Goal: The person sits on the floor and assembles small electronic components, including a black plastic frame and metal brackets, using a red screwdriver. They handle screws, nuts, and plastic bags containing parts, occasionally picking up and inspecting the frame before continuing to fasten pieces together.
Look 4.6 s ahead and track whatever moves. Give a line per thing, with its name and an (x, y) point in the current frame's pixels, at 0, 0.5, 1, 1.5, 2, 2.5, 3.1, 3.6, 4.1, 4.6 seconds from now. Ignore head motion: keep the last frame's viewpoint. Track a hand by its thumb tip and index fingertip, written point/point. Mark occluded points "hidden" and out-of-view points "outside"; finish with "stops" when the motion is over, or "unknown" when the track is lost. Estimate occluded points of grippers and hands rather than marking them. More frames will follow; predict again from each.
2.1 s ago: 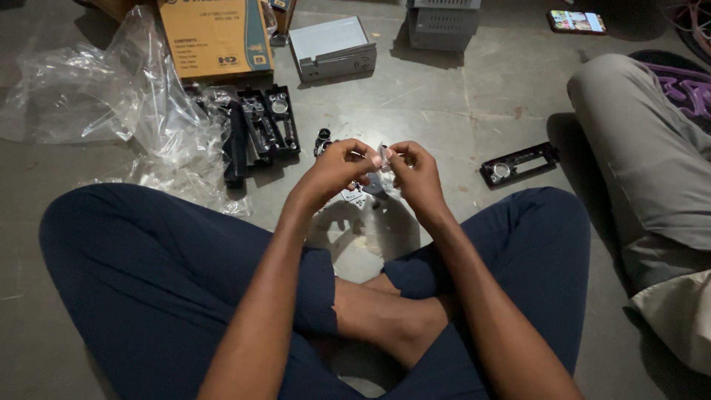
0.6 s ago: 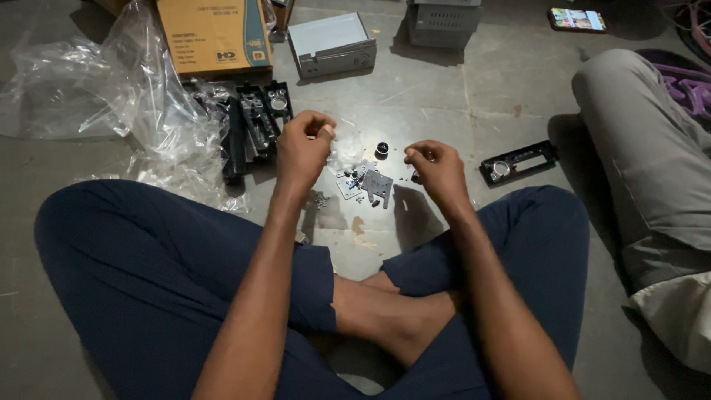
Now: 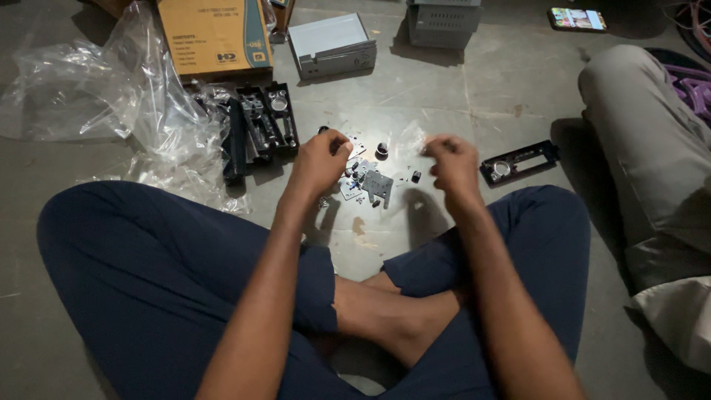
black plastic faceplate frame: (519, 163) (519, 163) (519, 163) (504, 168) (354, 125) (384, 144) (372, 143) (360, 139) (352, 136) (397, 151)
small clear plastic bag: (412, 142) (438, 121) stops
small blue and metal electronic component: hidden hidden hidden hidden hidden (400, 159) (404, 158) (408, 173) hidden hidden
left hand: (352, 143)/(348, 139) (356, 178)/(359, 165) (356, 177)/(357, 169) (369, 161)/(361, 165) (365, 134)/(366, 135) (400, 161)/(394, 162) (380, 141)/(371, 134) (362, 142)/(351, 131) (329, 105)/(323, 107) (350, 120)/(359, 150)
right hand: (430, 144)/(427, 143) (404, 185)/(412, 181) (443, 165)/(464, 156) (463, 177)/(470, 172) (362, 186)/(353, 170) (405, 152)/(401, 153) (418, 145)/(411, 151) (412, 147)/(399, 159) (384, 169)/(393, 185) (448, 127)/(445, 152)

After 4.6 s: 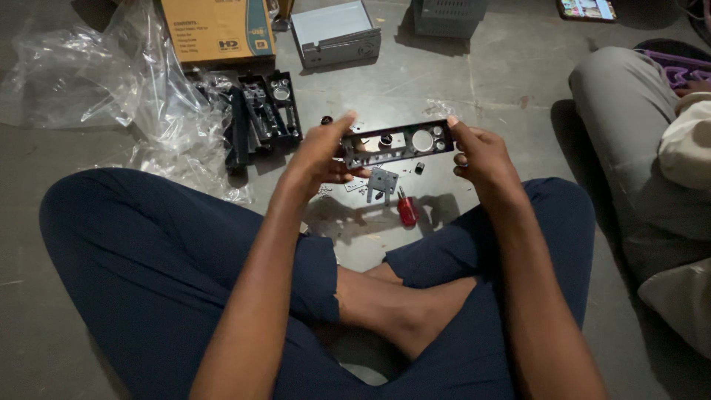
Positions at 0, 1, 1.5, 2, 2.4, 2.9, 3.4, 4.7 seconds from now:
black plastic faceplate frame: (398, 143) (360, 100) (372, 86) (373, 78) (371, 80) (313, 64) (323, 71) (358, 70)
small blue and metal electronic component: hidden (393, 145) (381, 139) (385, 138) (383, 138) hidden hidden (374, 126)
left hand: (350, 111)/(359, 142) (364, 122)/(365, 110) (371, 132)/(372, 103) (393, 146)/(371, 95) (391, 143)/(371, 97) (348, 120)/(321, 85) (353, 122)/(332, 91) (380, 130)/(362, 91)
right hand: (449, 118)/(446, 144) (403, 140)/(397, 122) (391, 150)/(391, 132) (394, 143)/(413, 117) (391, 144)/(412, 116) (381, 191)/(375, 180) (369, 186)/(369, 179) (385, 139)/(386, 126)

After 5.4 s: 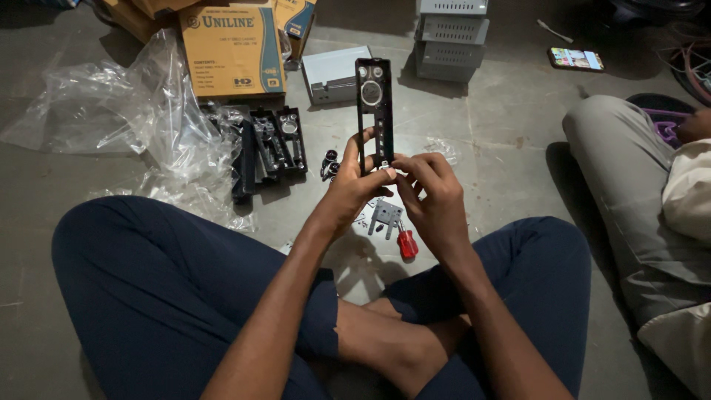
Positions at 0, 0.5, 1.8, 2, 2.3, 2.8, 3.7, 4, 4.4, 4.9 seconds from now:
black plastic faceplate frame: (374, 117) (374, 116) (379, 120) (382, 122) (389, 124) (406, 134) (416, 148) (419, 155) stops
small blue and metal electronic component: (386, 164) (385, 165) (387, 168) (387, 170) (391, 173) (392, 182) (390, 194) (390, 200) hidden hidden
left hand: (392, 171)/(373, 130) (391, 172)/(372, 131) (389, 175)/(378, 136) (391, 176)/(380, 137) (398, 182)/(385, 139) (402, 193)/(399, 145) (398, 204)/(398, 149) (396, 210)/(401, 159) stops
right hand: (398, 177)/(396, 158) (398, 178)/(396, 161) (413, 169)/(409, 155) (412, 168)/(412, 161) (409, 172)/(407, 167) (405, 183)/(404, 174) (398, 191)/(401, 186) (403, 189)/(406, 182) (402, 190)/(409, 187) (402, 188)/(418, 189)

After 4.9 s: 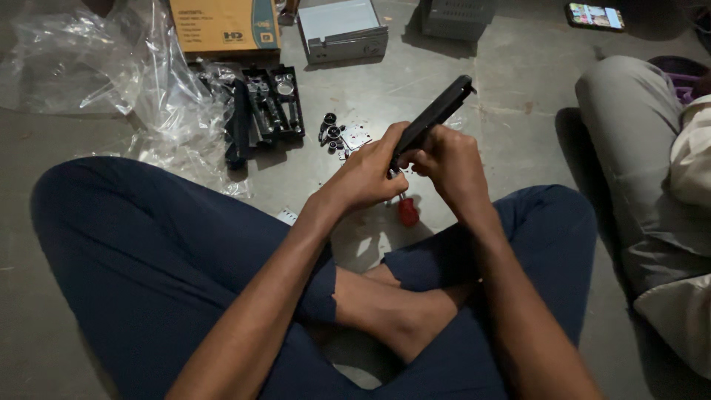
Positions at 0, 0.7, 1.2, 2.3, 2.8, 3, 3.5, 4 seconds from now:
black plastic faceplate frame: (430, 121) (422, 125) (419, 119) (418, 118) (412, 115) (408, 112) (410, 112) (415, 115)
left hand: (400, 181)/(409, 128) (402, 182)/(404, 129) (408, 179)/(408, 135) (412, 176)/(410, 133) (411, 170)/(407, 130) stops

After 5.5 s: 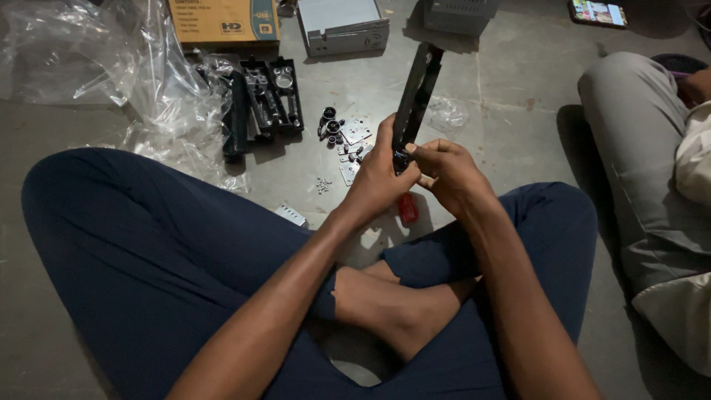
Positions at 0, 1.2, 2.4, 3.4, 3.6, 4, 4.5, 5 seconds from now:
black plastic faceplate frame: (417, 106) (393, 104) (370, 94) (378, 95) (382, 96) (398, 97) (406, 96) (410, 97)
stubby red screwdriver: (407, 207) (407, 207) (429, 129) (421, 138) (421, 139) (417, 148) (413, 150) (406, 155)
small blue and metal electronic component: (402, 159) (401, 153) (382, 146) (388, 144) stops
left hand: (414, 165)/(399, 111) (416, 152)/(394, 118) (396, 140)/(376, 111) (401, 144)/(381, 112) (403, 146)/(382, 113) (405, 154)/(385, 106) (403, 154)/(388, 100) (398, 152)/(389, 95)
right hand: (412, 147)/(424, 154) (415, 141)/(419, 142) (431, 144)/(430, 114) (426, 151)/(416, 124) (425, 153)/(415, 125) (424, 139)/(424, 150) (420, 137)/(418, 156) (418, 141)/(413, 173)

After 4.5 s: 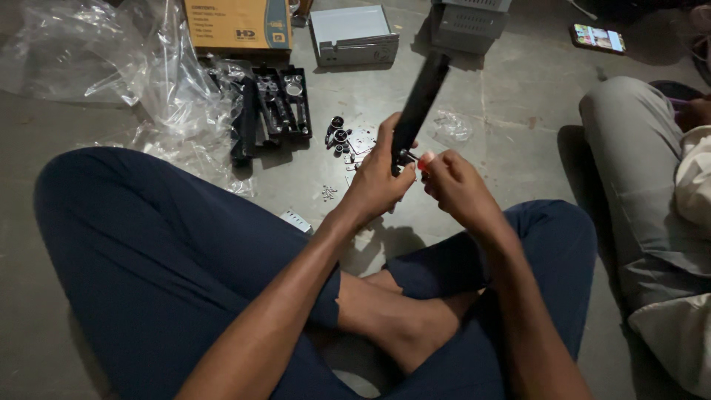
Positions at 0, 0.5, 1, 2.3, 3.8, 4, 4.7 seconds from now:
stubby red screwdriver: (424, 163) (418, 168) (412, 164) (416, 169) (405, 167) (405, 165) (410, 163)
small blue and metal electronic component: (402, 159) (400, 159) (395, 153) stops
left hand: (413, 167)/(402, 114) (409, 164)/(403, 110) (407, 162)/(402, 111) (393, 165)/(400, 113) (385, 161)/(398, 110) stops
right hand: (430, 152)/(427, 169) (429, 155)/(421, 185) (414, 159)/(412, 173) (420, 153)/(407, 180) (408, 156)/(403, 180) (397, 171)/(407, 168) (398, 173)/(413, 170)

